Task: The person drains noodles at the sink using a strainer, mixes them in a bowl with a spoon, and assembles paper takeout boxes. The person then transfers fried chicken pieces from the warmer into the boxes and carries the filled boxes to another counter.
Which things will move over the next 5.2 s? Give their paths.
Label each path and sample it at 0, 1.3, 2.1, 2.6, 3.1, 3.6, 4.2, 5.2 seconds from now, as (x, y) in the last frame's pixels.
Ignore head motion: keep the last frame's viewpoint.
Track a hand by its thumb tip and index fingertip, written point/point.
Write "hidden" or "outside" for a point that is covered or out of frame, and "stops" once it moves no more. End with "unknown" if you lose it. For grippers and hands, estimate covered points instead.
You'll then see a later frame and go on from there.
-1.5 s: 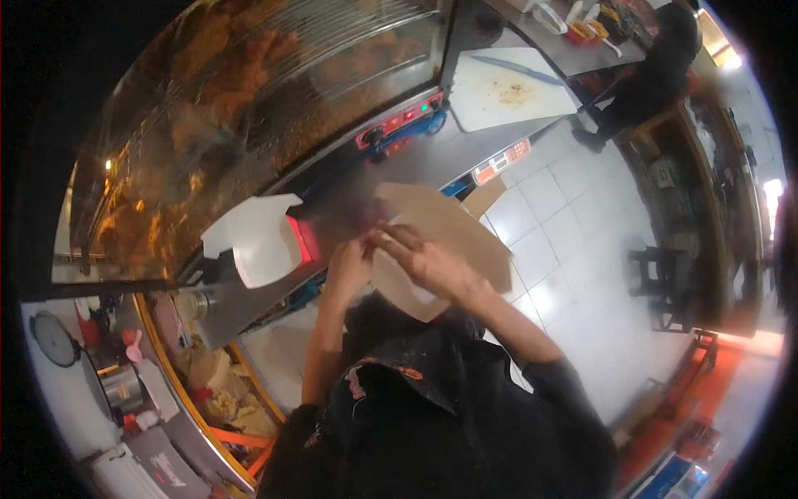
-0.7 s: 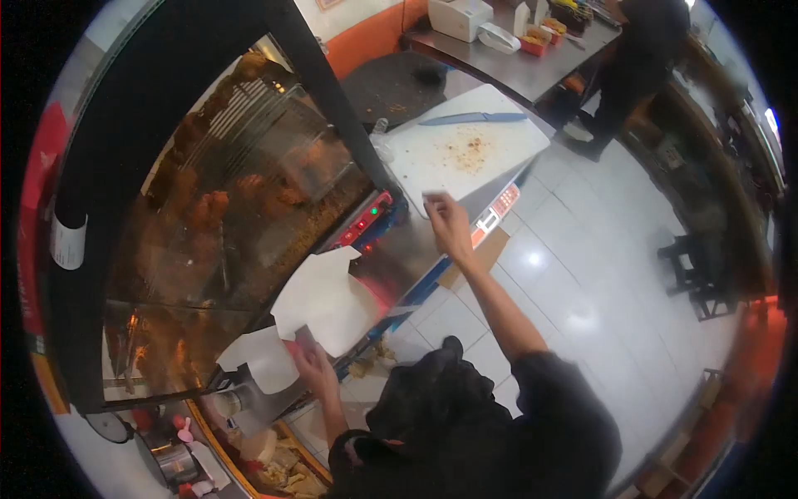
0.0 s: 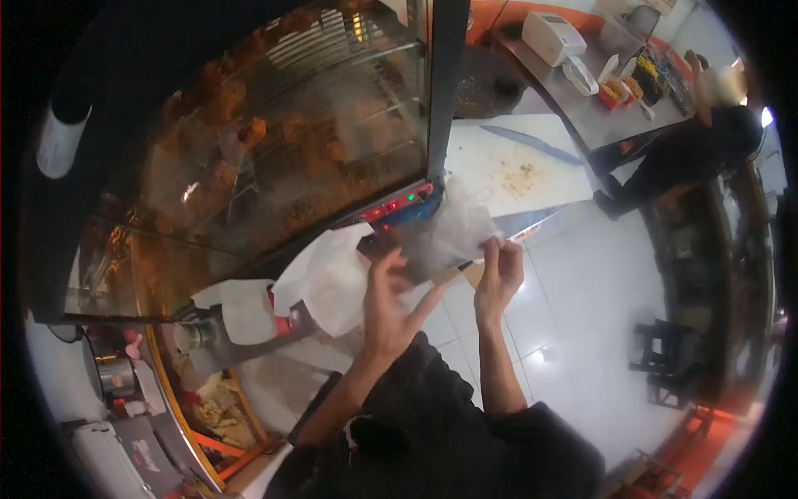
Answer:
clear plastic glove: (455, 227) (372, 208) (389, 162) (272, 216) (281, 224) (291, 112) (330, 235) (307, 111)
sliding glass warmer door: (330, 143) (330, 143) (317, 145) (213, 208) (207, 233) stops
fried chicken piece: hidden hidden hidden hidden hidden hidden (353, 218) (369, 276)
left hand: (426, 286)/(402, 263) (395, 279)/(388, 271) (313, 159)/(295, 119) (213, 282)/(176, 272) (328, 293)/(314, 282) (299, 322)/(287, 317) (307, 320)/(291, 312) (311, 322)/(302, 315)
right hand: (491, 241)/(491, 241) (381, 195)/(394, 154) (374, 170)/(386, 136) (259, 243)/(263, 191) (309, 240)/(305, 205) (288, 120)/(276, 104) (323, 249)/(309, 233) (275, 129)/(294, 118)

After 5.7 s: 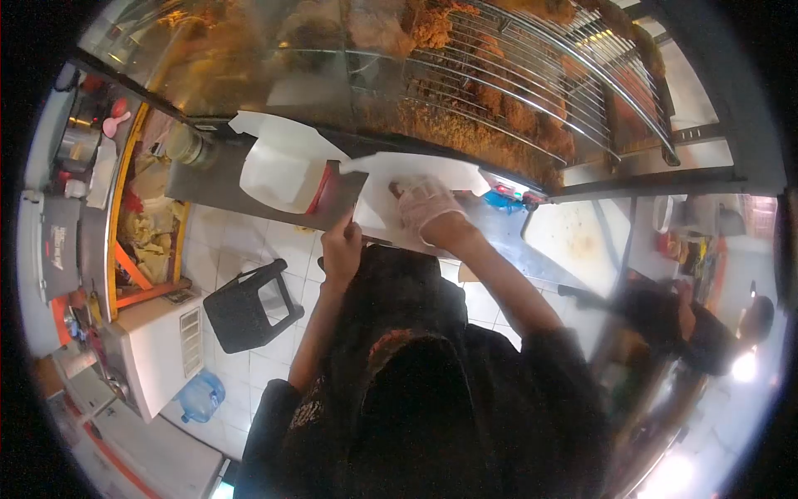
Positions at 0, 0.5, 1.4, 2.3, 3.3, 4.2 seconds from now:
clear plastic glove: (424, 203) (493, 32) (504, 36) (398, 210) (426, 198) (451, 16)
fried chicken drumstick: (401, 191) (407, 210) stops
fried chicken piece: hidden hidden (470, 20) (383, 206) stops
fried chicken piece: hidden hidden hidden hidden (413, 144) (312, 177)
left hand: (354, 226)/(351, 209) (357, 224)/(351, 215) (357, 229)/(353, 216) (359, 224)/(357, 214) (252, 183)/(240, 175) (250, 197)/(243, 195)
right hand: (400, 215)/(400, 195) (485, 43)/(482, 34) (482, 41)/(488, 40) (382, 216)/(377, 190) (406, 193)/(419, 158) (451, 32)/(461, 17)

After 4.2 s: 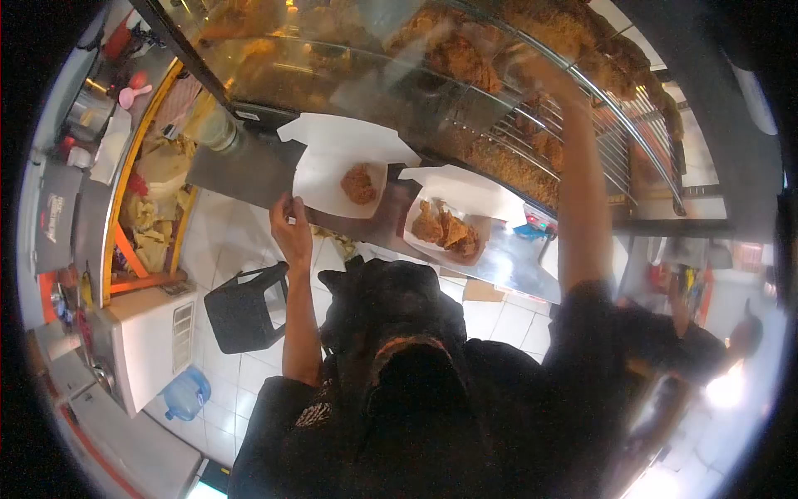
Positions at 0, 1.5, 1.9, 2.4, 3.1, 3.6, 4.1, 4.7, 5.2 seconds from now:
clear plastic glove: (521, 62) (579, 134) (491, 68) (589, 145) (307, 177) (390, 189) (476, 275) (556, 330) (538, 311)
sliding glass warmer door: (362, 56) (362, 56) (362, 56) (362, 56) (362, 56) (362, 56) (362, 56) (349, 2) (434, 47)
fried chicken piece: hidden hidden hidden (580, 121) (408, 146) (320, 172) stops
left hand: (298, 199)/(287, 195) (299, 210)/(288, 201) (303, 223)/(292, 215) (288, 237)/(279, 228) (292, 208)/(287, 202) (391, 257)/(381, 227) (464, 323)/(474, 300) (512, 106)/(537, 100) (568, 150)/(578, 146)
right hand: (520, 77)/(528, 64) (557, 113)/(595, 99) (501, 97)/(504, 85) (592, 119)/(584, 102) (298, 192)/(285, 182) (397, 198)/(395, 174) (487, 299)/(478, 268) (567, 360)/(566, 329) (546, 336)/(547, 311)

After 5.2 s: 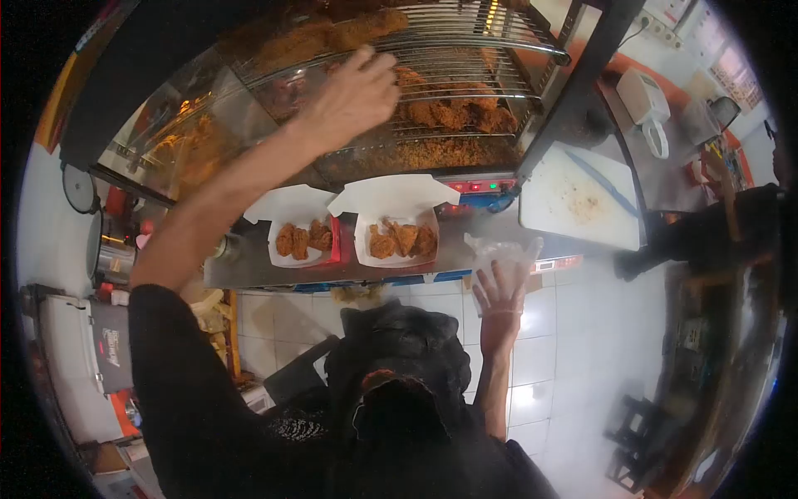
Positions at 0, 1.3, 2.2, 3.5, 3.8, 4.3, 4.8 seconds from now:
larger paper takeout box: (395, 225) (395, 225) (395, 225) (377, 244) (377, 241) (385, 252) (430, 283)
smaller paper takeout box: (302, 230) (302, 230) (302, 230) (315, 237) (315, 237) (319, 245) (350, 253)
clear plastic glove: (503, 268) (579, 199) hidden hidden hidden hidden hidden
sliding glass warmer door: (305, 106) (422, 96) (398, 116) stops
fried chicken piece: (424, 241) (424, 241) (424, 241) (404, 253) (403, 257) (409, 257) (453, 291)
fried chicken drumstick: (404, 237) (404, 237) (404, 237) (382, 247) (379, 253) (385, 257) (429, 285)
fried chicken piece: (382, 243) (382, 243) (382, 243) (361, 254) (357, 258) (363, 263) (402, 287)
fried chicken piece: (320, 236) (320, 236) (320, 236) (333, 243) (333, 247) (340, 254) (370, 267)
fried chicken piece: (301, 243) (301, 243) (301, 243) (311, 245) (311, 247) (318, 256) (342, 261)
fried chicken piece: (286, 240) (286, 240) (286, 240) (298, 235) (298, 237) (302, 245) (328, 244)
left hand: (369, 109)/(378, 98) (469, 128)/(465, 51) (348, 404)/(324, 398) (284, 226)/(290, 228) (284, 223)/(296, 223) (291, 236)/(302, 232) (321, 226)/(333, 222)
right hand: (521, 289)/(519, 264) (598, 211)/(595, 199) (544, 150)/(539, 152) (417, 232)/(425, 227) (417, 234)/(426, 226) (428, 249)/(426, 242) (478, 286)/(477, 274)

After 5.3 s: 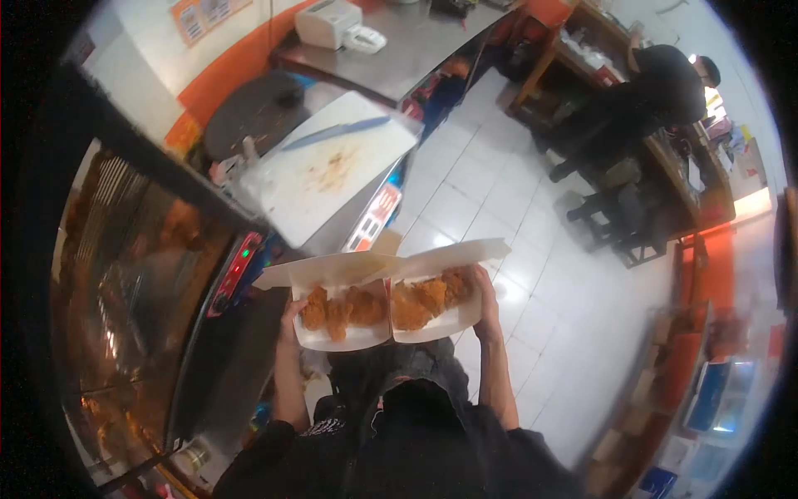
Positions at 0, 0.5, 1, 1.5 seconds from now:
larger paper takeout box: (435, 293) (529, 181) (516, 82) (455, 22)
smaller paper takeout box: (340, 306) (460, 161) (452, 65) (420, 35)
fried chicken piece: (456, 287) (541, 183) (527, 88) (465, 26)
fried chicken drumstick: (431, 294) (523, 187) (514, 90) (454, 29)
fried chicken piece: (408, 309) (512, 192) (505, 88) (445, 26)
fried chicken piece: (364, 307) (466, 192) (459, 90) (424, 54)
fried chicken piece: (337, 316) (447, 184) (448, 86) (421, 53)
fried chicken piece: (314, 308) (432, 170) (438, 79) (414, 51)
left hand: (302, 301)/(308, 283) (425, 155)/(432, 154) (430, 72)/(432, 72) (408, 44)/(398, 50)
right hand: (481, 273)/(468, 260) (563, 167)/(550, 163) (543, 79)/(531, 79) (475, 17)/(466, 20)

